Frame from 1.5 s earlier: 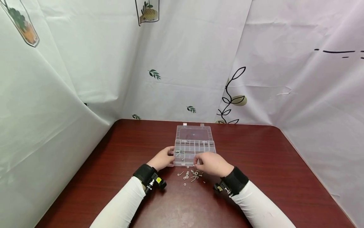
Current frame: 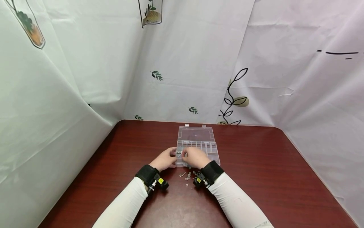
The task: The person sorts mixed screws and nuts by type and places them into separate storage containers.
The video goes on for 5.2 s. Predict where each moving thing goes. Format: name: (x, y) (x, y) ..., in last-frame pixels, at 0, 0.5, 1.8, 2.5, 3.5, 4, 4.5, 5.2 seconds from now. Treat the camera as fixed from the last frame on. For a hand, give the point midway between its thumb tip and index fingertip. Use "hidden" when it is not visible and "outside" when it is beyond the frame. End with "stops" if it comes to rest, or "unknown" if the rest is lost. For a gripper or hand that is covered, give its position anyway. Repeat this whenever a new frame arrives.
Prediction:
silver screw: (194, 172) (194, 172) (194, 172) (193, 173) (192, 162) (182, 153) (181, 158) hidden
right hand: (184, 160) (183, 160) (196, 176) (194, 176) (194, 163) (183, 154) (182, 159) (183, 158)

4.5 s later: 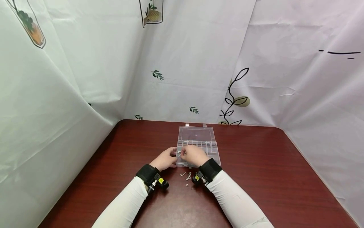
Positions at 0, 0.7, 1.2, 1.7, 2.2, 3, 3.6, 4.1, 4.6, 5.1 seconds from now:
silver screw: (202, 177) (202, 177) (202, 177) (202, 177) (203, 177) (205, 173) (206, 167) (197, 160) (184, 156) (182, 160)
right hand: (182, 159) (183, 158) (190, 156) (203, 166) (207, 178) (209, 174) (209, 168) (199, 162) (185, 158) (183, 161)

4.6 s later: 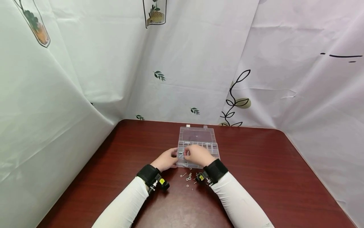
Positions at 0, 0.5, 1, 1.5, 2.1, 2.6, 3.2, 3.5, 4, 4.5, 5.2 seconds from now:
silver screw: (198, 178) (198, 178) (198, 178) (198, 178) (198, 178) (198, 178) (198, 178) (198, 178) (198, 177) (198, 178) (199, 170)
right hand: (186, 159) (184, 161) (184, 161) (190, 163) (202, 176) (203, 181) (203, 182) (203, 182) (203, 183) (203, 182) (203, 172)

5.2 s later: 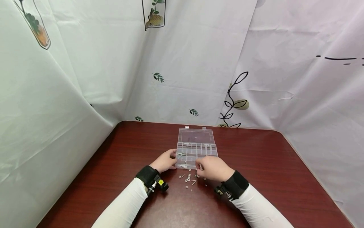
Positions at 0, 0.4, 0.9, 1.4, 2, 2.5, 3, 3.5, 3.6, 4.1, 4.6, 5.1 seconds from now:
silver screw: (197, 171) (188, 160) (181, 159) (181, 161) hidden hidden hidden hidden hidden hidden hidden hidden
tiny silver screw: (206, 185) (206, 185) (206, 185) (206, 185) (206, 185) (206, 185) (206, 185) (205, 184) (205, 184) (204, 180) (197, 160) (191, 152)
right hand: (201, 173) (191, 161) (182, 160) (182, 163) (185, 161) (196, 169) (209, 186) (210, 187) (210, 187) (208, 183) (200, 162) (194, 155)

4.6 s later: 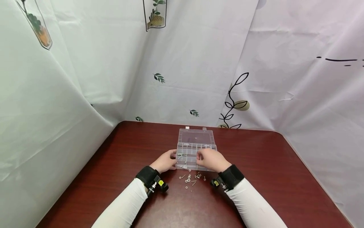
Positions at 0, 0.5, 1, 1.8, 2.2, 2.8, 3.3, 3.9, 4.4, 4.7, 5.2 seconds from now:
tiny silver screw: (197, 161) (191, 153) (191, 153) hidden hidden hidden hidden hidden hidden hidden hidden
tiny silver screw: (205, 177) (205, 177) (205, 177) (205, 177) (205, 177) (205, 177) (204, 177) (202, 171) (197, 157) (192, 150) (191, 153)
right hand: (200, 163) (195, 155) (195, 156) (197, 159) (200, 169) (208, 178) (208, 180) (207, 174) (200, 158) (195, 152) (193, 155)

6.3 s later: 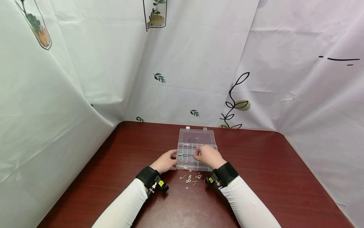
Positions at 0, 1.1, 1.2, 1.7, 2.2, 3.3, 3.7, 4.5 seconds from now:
tiny silver screw: (199, 174) (199, 174) (199, 174) (200, 173) (200, 173) (192, 150) (193, 151) hidden
right hand: (197, 160) (204, 177) (205, 177) (204, 177) (204, 175) (194, 151) (196, 152) (195, 155)

